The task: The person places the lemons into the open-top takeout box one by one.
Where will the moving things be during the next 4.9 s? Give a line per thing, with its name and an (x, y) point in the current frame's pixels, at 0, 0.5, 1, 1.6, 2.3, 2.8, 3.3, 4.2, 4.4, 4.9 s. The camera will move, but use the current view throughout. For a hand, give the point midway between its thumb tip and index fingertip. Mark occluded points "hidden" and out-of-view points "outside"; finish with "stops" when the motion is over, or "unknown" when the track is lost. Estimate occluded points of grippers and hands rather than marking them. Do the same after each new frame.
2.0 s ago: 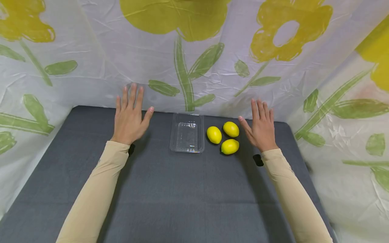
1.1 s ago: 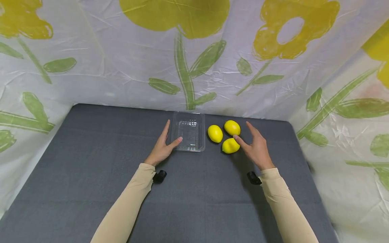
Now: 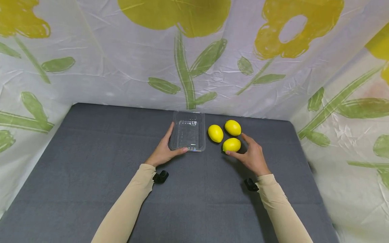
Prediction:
yellow lemon: (232, 145) (231, 145) (232, 143) (212, 127) (190, 130) (185, 135) stops
right hand: (231, 142) (227, 145) (227, 143) (207, 128) (184, 129) (179, 135) (183, 130) (227, 120) (230, 123) (230, 126)

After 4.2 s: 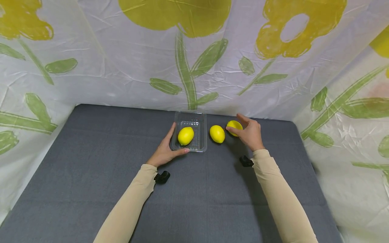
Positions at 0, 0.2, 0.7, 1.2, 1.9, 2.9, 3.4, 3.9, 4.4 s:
yellow lemon: (235, 128) (235, 128) (235, 128) (224, 122) (194, 137) (189, 138) stops
right hand: (228, 121) (232, 123) (232, 127) (221, 122) (190, 138) (184, 136) (196, 128) (214, 126) (214, 131)

